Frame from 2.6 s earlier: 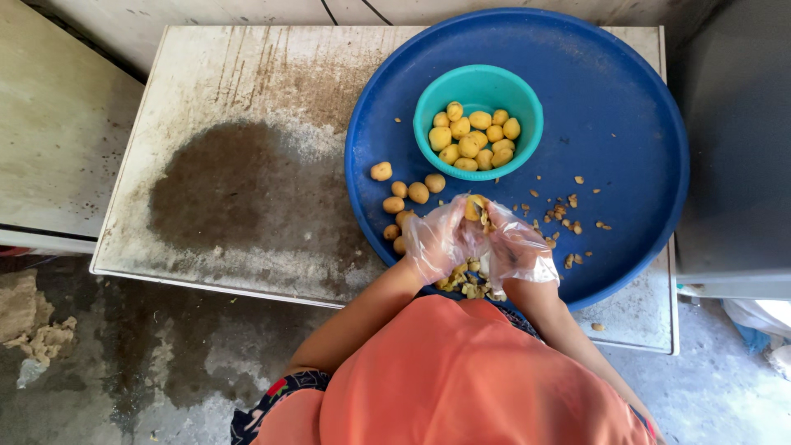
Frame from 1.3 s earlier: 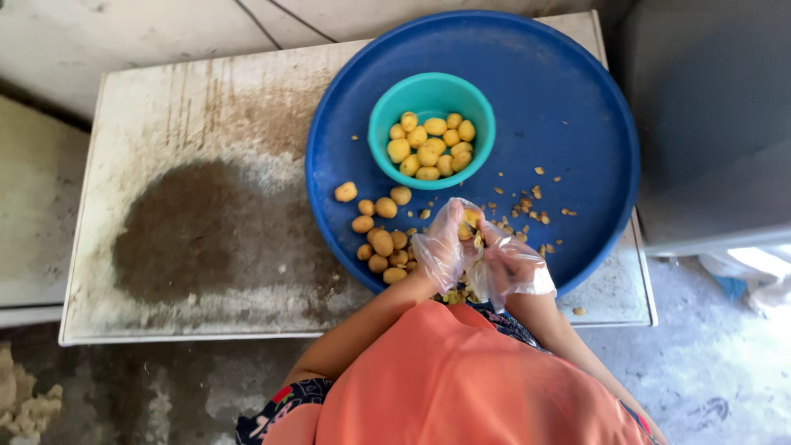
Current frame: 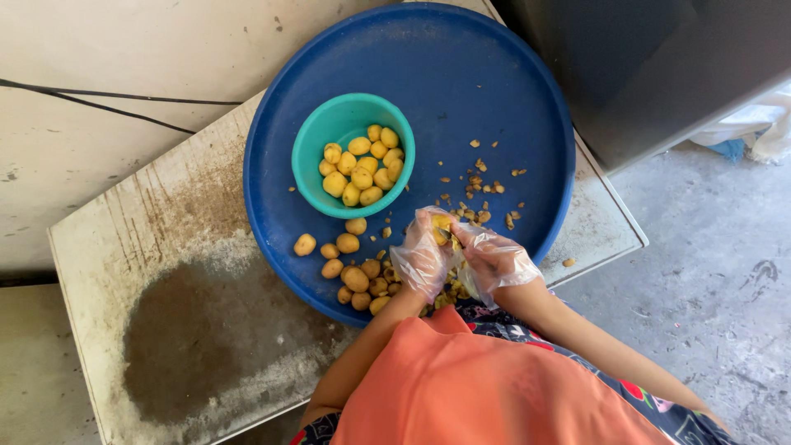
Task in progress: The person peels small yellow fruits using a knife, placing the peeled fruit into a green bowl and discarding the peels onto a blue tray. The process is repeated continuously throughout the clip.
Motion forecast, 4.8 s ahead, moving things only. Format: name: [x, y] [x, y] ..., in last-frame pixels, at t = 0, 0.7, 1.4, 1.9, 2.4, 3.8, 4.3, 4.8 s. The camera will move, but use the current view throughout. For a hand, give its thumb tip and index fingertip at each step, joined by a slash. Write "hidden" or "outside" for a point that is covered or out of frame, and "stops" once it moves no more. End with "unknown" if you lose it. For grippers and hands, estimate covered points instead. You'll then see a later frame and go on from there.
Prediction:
small yellow potato: [441, 226] [438, 218] [452, 214] [452, 220] [465, 233] [447, 233] [449, 213] [443, 215]
small paring knife: [456, 241] [459, 231] [464, 230] [466, 235] [472, 210] [464, 236] [469, 221] [464, 229]
left hand: [419, 212]/[448, 220] [419, 205]/[448, 212] [473, 238]/[457, 219] [471, 242]/[454, 222] [462, 239]/[458, 221] [452, 236]/[445, 217] [442, 221]/[450, 208] [431, 220]/[451, 216]
right hand: [467, 252]/[456, 231] [473, 245]/[466, 234] [482, 243]/[469, 216] [476, 248]/[468, 226] [487, 226]/[476, 210] [474, 247]/[468, 233] [480, 235]/[469, 214] [473, 242]/[465, 225]

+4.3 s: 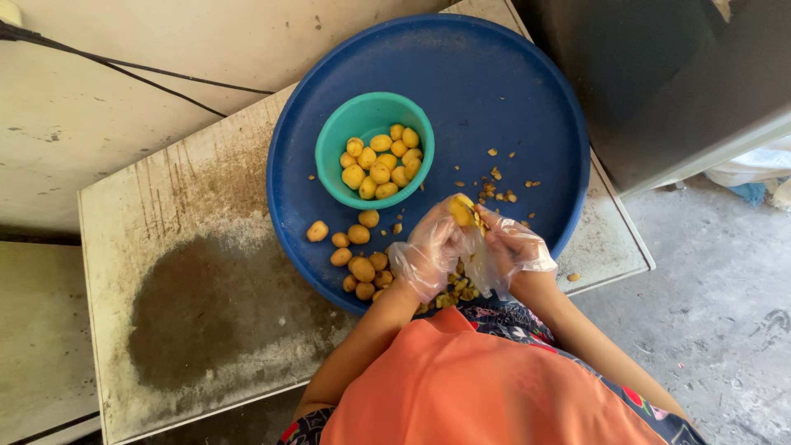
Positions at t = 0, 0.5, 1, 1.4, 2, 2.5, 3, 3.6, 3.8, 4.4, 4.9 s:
small yellow potato: [461, 211] [455, 212] [452, 219] [459, 227] [449, 230] [448, 223] [447, 228] [449, 232] [451, 233] [451, 229] [435, 216]
small paring knife: [480, 220] [474, 226] [467, 232] [474, 228] [463, 229] [465, 238] [462, 236] [466, 237] [466, 235] [472, 239] [485, 237]
left hand: [453, 218]/[462, 207] [443, 215]/[462, 214] [460, 235]/[456, 214] [462, 237]/[458, 224] [447, 222]/[455, 216] [432, 205]/[455, 216] [448, 213]/[450, 214] [445, 213]/[449, 217] [436, 208]/[452, 217] [433, 210]/[449, 222] [421, 203]/[418, 202]
right hand: [489, 234]/[481, 214] [482, 240]/[475, 223] [478, 245]/[469, 227] [482, 239]/[475, 226] [475, 241]/[467, 219] [478, 251]/[473, 247] [475, 254]/[459, 233] [477, 248]/[469, 234] [476, 243]/[466, 224] [477, 244]/[472, 240] [494, 239]/[492, 244]

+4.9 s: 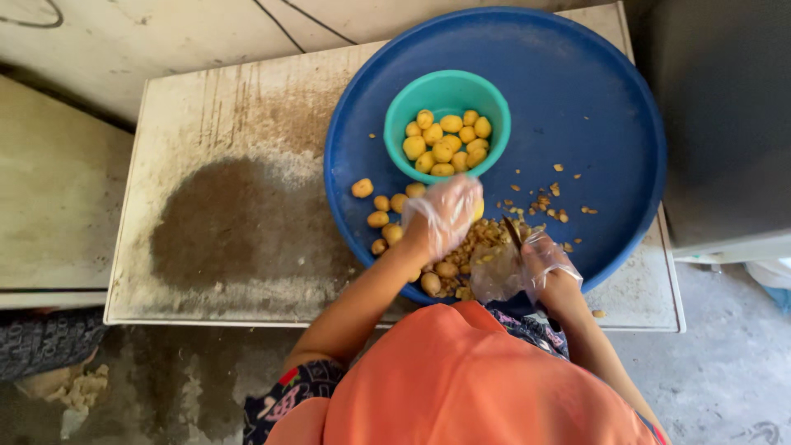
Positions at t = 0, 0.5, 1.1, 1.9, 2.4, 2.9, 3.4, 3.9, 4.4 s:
small yellow potato: [475, 208] [448, 111] stops
small tan-skinned potato: [393, 234] [393, 234] [393, 234] [392, 229] [426, 220] [446, 215] [450, 221] [461, 225] [469, 232]
small paring knife: [518, 242] [536, 238] [531, 257] [493, 252] [474, 250] [447, 246] [438, 240] [445, 242] [448, 247]
left hand: [475, 187]/[471, 186] [423, 137]/[424, 122] [365, 187]/[365, 176] [388, 235]/[395, 226] [407, 217]/[423, 204] [423, 202]/[444, 204] [431, 213]/[449, 213] [446, 218]/[462, 219] [470, 239]/[471, 226]
right hand: [526, 247]/[522, 251] [543, 237]/[538, 238] [500, 224]/[500, 206] [476, 264]/[479, 268] [483, 260]/[479, 251] [453, 258]/[450, 238] [451, 261]/[448, 238] [450, 263]/[449, 235] [456, 263]/[456, 239]

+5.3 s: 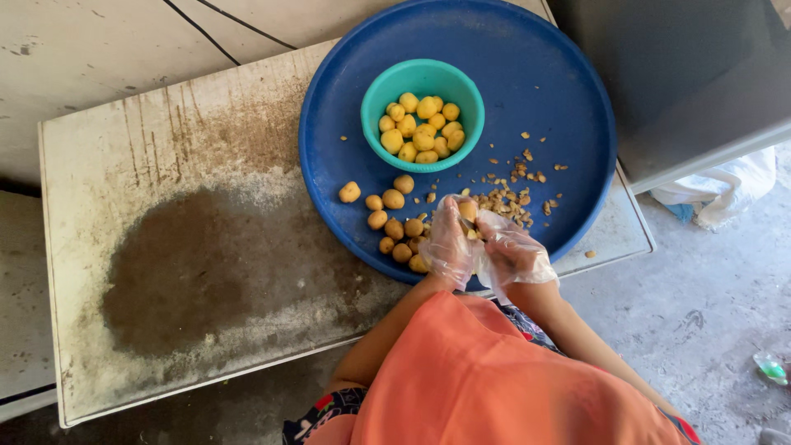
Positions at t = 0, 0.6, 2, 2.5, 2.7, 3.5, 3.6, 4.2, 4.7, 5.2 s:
small tan-skinned potato: [467, 211] [472, 228] [471, 224] [484, 233] [473, 229] [465, 224] [467, 229] [465, 231] [474, 231] [467, 210]
small paring knife: [476, 232] hidden [482, 230] [492, 226] [486, 230] [474, 226] [476, 228] [473, 240] [480, 226] [476, 231]
left hand: [478, 225]/[460, 199] [483, 234]/[467, 209] [456, 203]/[473, 212] [470, 209]/[476, 214] [463, 203]/[471, 211] [450, 204]/[464, 214] [454, 206]/[466, 216] [468, 219]/[470, 218] [470, 208]/[471, 204] [463, 196]/[469, 185]
right hand: [491, 246]/[482, 224] [488, 242]/[484, 219] [495, 247]/[485, 225] [502, 233]/[490, 217] [496, 246]/[487, 225] [486, 245]/[480, 223] [486, 241]/[479, 221] [485, 258]/[478, 233] [491, 242]/[478, 212] [488, 248]/[480, 224]

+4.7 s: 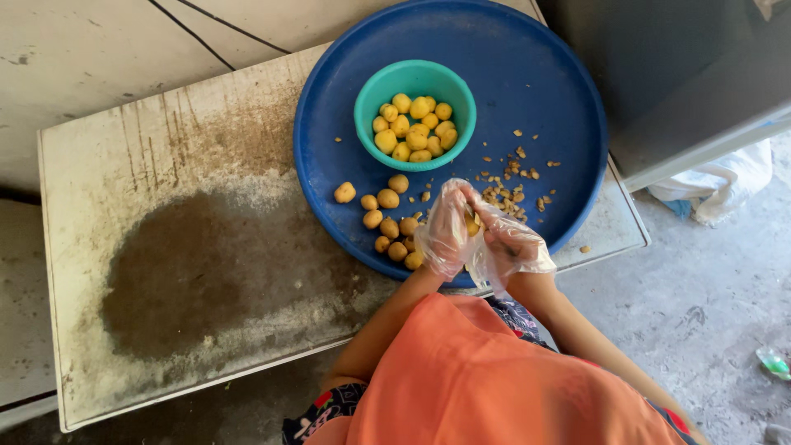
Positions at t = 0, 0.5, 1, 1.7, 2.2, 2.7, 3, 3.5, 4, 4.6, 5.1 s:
small tan-skinned potato: [471, 224] [463, 203] [466, 212] [455, 200] [460, 199] [461, 202] [474, 222] [469, 221] [463, 211] [472, 218] [465, 216]
left hand: [466, 200]/[467, 197] [459, 189]/[464, 178] [475, 208]/[468, 185] [450, 184]/[456, 188] [454, 201]/[447, 182] [455, 198]/[460, 195] [472, 208]/[468, 198] [462, 199]/[464, 192] [467, 214]/[463, 199] [462, 195]/[472, 204] [447, 191]/[464, 204]
right hand: [489, 234]/[474, 205] [486, 240]/[477, 217] [488, 230]/[475, 204] [480, 237]/[472, 212] [477, 243]/[469, 221] [479, 239]/[469, 216] [487, 227]/[483, 203] [490, 230]/[481, 208] [487, 239]/[478, 218] [495, 227]/[485, 204] [494, 238]/[481, 214]

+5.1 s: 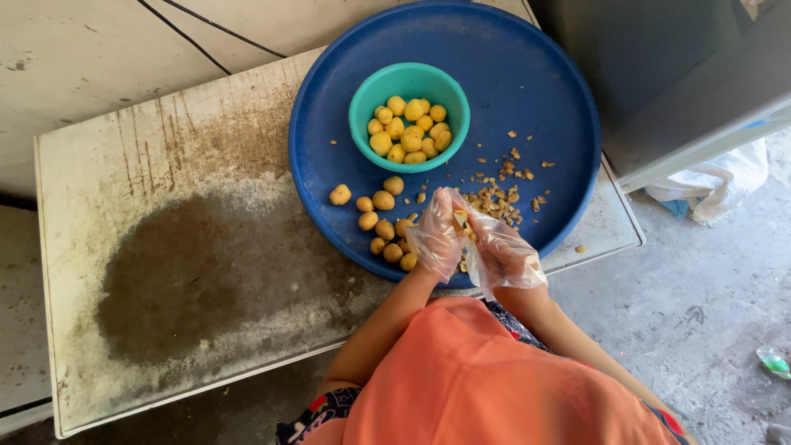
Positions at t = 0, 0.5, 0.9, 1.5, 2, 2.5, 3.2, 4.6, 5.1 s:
small paring knife: [468, 229] [472, 228] [483, 218] [481, 218] [466, 231] [469, 228] [473, 224] [471, 226] [479, 222]
left hand: [442, 196]/[459, 210] [455, 202]/[461, 207] [474, 212]/[463, 197] [465, 214]/[460, 202] [467, 225]/[461, 207] [469, 227]/[467, 213] [467, 223]/[463, 205] [467, 212]/[461, 207] [475, 221]/[466, 206]
right hand: [488, 243]/[476, 219] [485, 241]/[477, 218] [490, 231]/[483, 210] [490, 231]/[484, 208] [477, 243]/[469, 222] [471, 237]/[469, 211] [483, 236]/[478, 219] [481, 242]/[475, 220] [486, 232]/[481, 209]

